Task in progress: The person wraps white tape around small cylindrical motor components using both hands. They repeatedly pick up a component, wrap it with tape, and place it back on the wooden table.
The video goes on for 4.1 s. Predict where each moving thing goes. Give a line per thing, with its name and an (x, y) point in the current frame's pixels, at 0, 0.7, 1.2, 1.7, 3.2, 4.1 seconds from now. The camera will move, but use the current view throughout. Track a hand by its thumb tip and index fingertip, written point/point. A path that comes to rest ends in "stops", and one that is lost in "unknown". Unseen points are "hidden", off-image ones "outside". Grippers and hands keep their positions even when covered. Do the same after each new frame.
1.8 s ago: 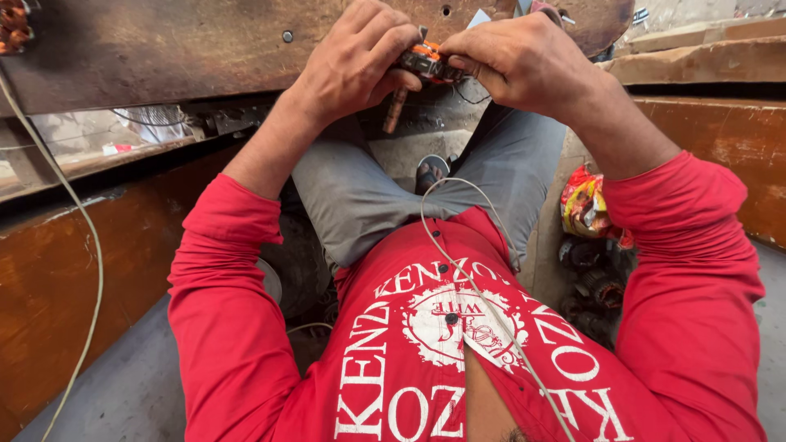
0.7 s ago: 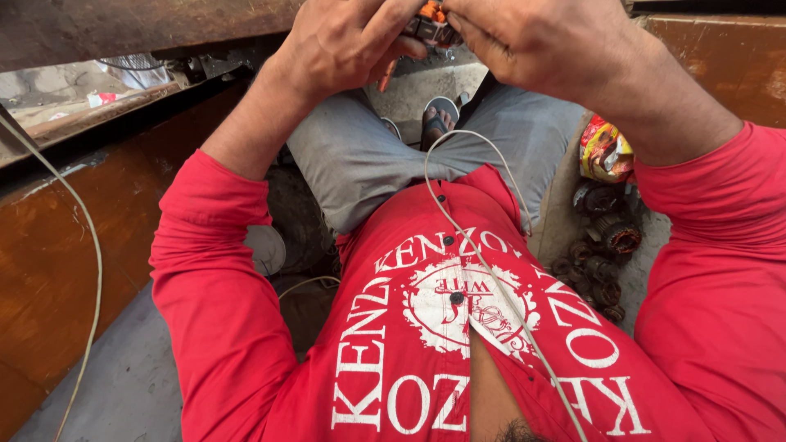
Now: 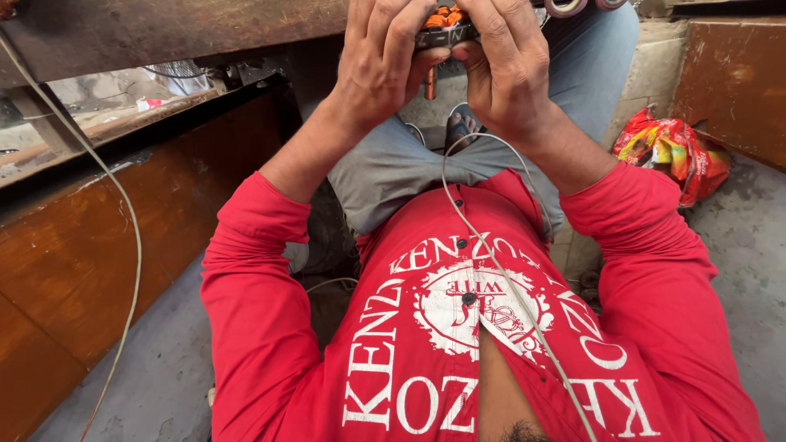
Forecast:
motor stator with copper coils and shaft: (442, 28) (459, 2) (458, 11) (450, 18) (330, 18) (330, 18)
pink-handled scissors: (582, 5) (582, 5) (582, 5) (582, 5) (536, 79) (495, 50)
left hand: (444, 49)/outside (447, 13)/outside (446, 16)/outside (445, 14)/outside outside outside
right hand: (458, 32)/outside (464, 5)/outside (472, 7)/outside (466, 6)/outside (509, 100)/(535, 33) (478, 95)/(484, 20)

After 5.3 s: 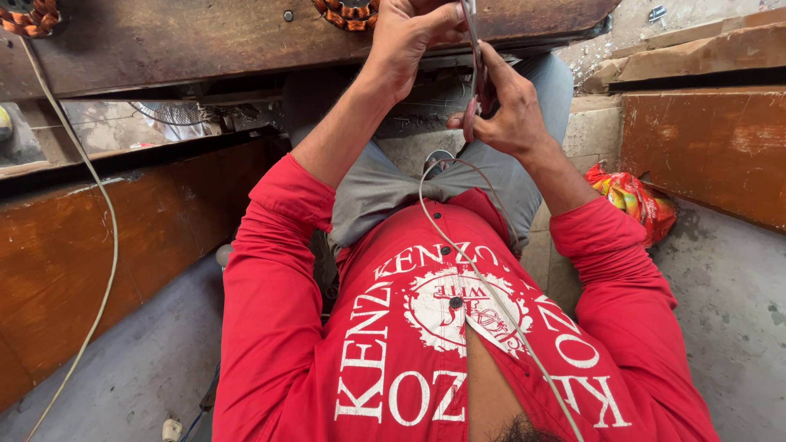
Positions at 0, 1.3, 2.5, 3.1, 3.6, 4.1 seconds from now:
motor stator with copper coils and shaft: (349, 10) (349, 10) (349, 10) (349, 10) (349, 10) outside
pink-handled scissors: (476, 64) (481, 63) outside stops
small white insulation tape piece: hidden hidden (473, 33) (471, 31) (471, 40) (486, 16)
left hand: (459, 7)/(462, 5) (463, 10)/(466, 12) (461, 35)/(465, 13) (463, 43)/outside outside outside
right hand: (446, 121)/(479, 37) (451, 111)/(483, 32) (483, 33)/(476, 23) (477, 36)/(472, 20) (474, 40)/(476, 33) (485, 15)/(491, 8)

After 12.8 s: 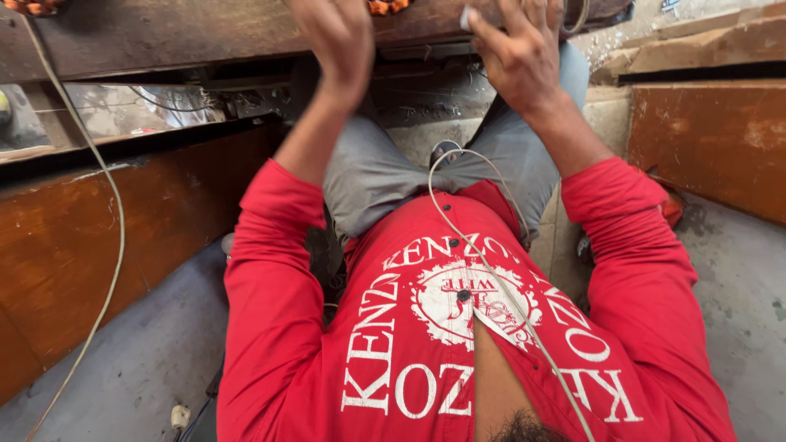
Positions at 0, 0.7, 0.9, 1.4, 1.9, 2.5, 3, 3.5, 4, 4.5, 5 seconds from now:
motor stator with copper coils and shaft: (386, 5) (386, 5) (386, 5) (386, 5) (386, 5) (386, 5) (386, 5) (386, 5) (386, 5) (386, 5) outside
pink-handled scissors: (575, 12) (540, 32) (552, 38) (495, 68) (496, 71) (500, 65) (538, 19) outside stops
small white insulation tape piece: (467, 18) (463, 17) hidden hidden hidden hidden (471, 20) (470, 23) (470, 26) (467, 37) (478, 42)
right hand: (470, 47)/(474, 17) (541, 40)/(565, 28) (543, 54)/(568, 18) (454, 125)/(490, 38) (458, 107)/(493, 36) (452, 113)/(494, 31) (532, 24)/(546, 6) (479, 30)/(471, 17) (480, 30)/(477, 13) (472, 39)/(474, 29) (482, 42)/(485, 36)

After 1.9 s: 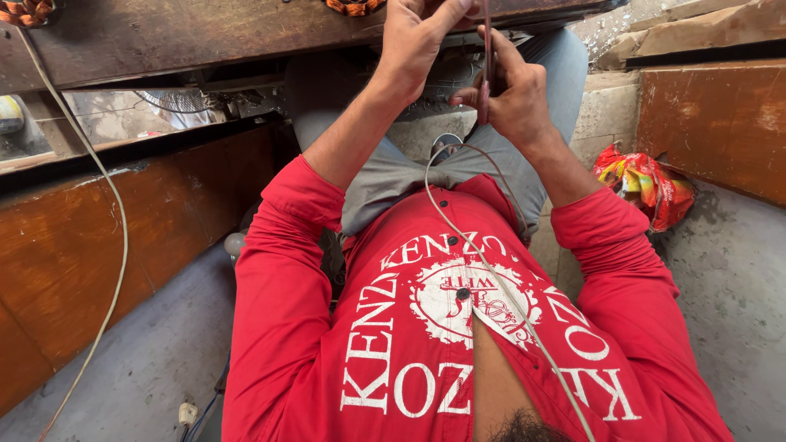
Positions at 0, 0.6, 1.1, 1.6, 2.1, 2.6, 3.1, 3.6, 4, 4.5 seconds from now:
motor stator with copper coils and shaft: (355, 5) (355, 5) (355, 5) (355, 5) (355, 5) (355, 5) outside outside outside outside
pink-handled scissors: (486, 61) (488, 55) (526, 6) outside stops
small white insulation tape piece: hidden hidden (459, 9) (457, 13) (457, 16) (456, 27) (467, 32) (444, 22) (417, 23) outside
left hand: outside/(472, 1) (466, 3)/(471, 2) (451, 16)/(458, 1) (450, 18)/(449, 1) (447, 27)/outside outside outside outside (401, 5)/outside outside
right hand: (450, 100)/(483, 25) (443, 106)/(483, 20) (523, 11)/outside (468, 20)/(459, 6) (468, 20)/(464, 2) (461, 29)/(462, 18) (472, 32)/(475, 26) (452, 18)/(457, 17) (425, 26)/(426, 23) outside

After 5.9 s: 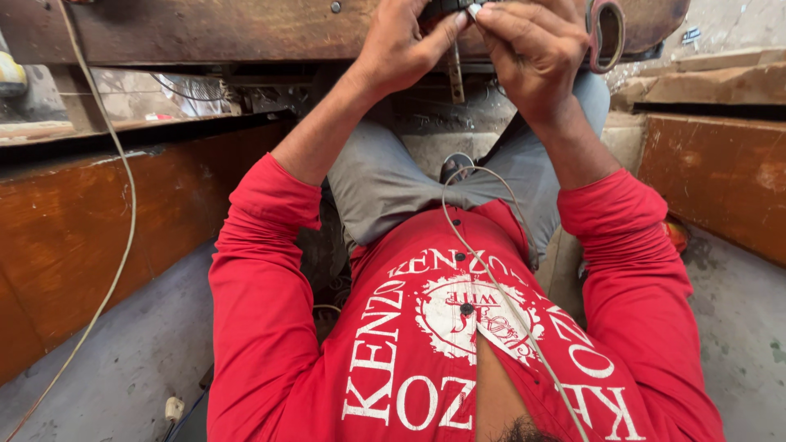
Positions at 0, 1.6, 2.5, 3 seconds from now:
motor stator with copper coils and shaft: (450, 7) outside (447, 16) hidden
small white insulation tape piece: (474, 11) hidden (494, 24) hidden
left hand: (465, 18)/(460, 4) (470, 5)/outside (469, 20)/(466, 14) (464, 20)/(460, 23)
right hand: (484, 22)/(483, 11) outside (500, 25)/(505, 22) unknown

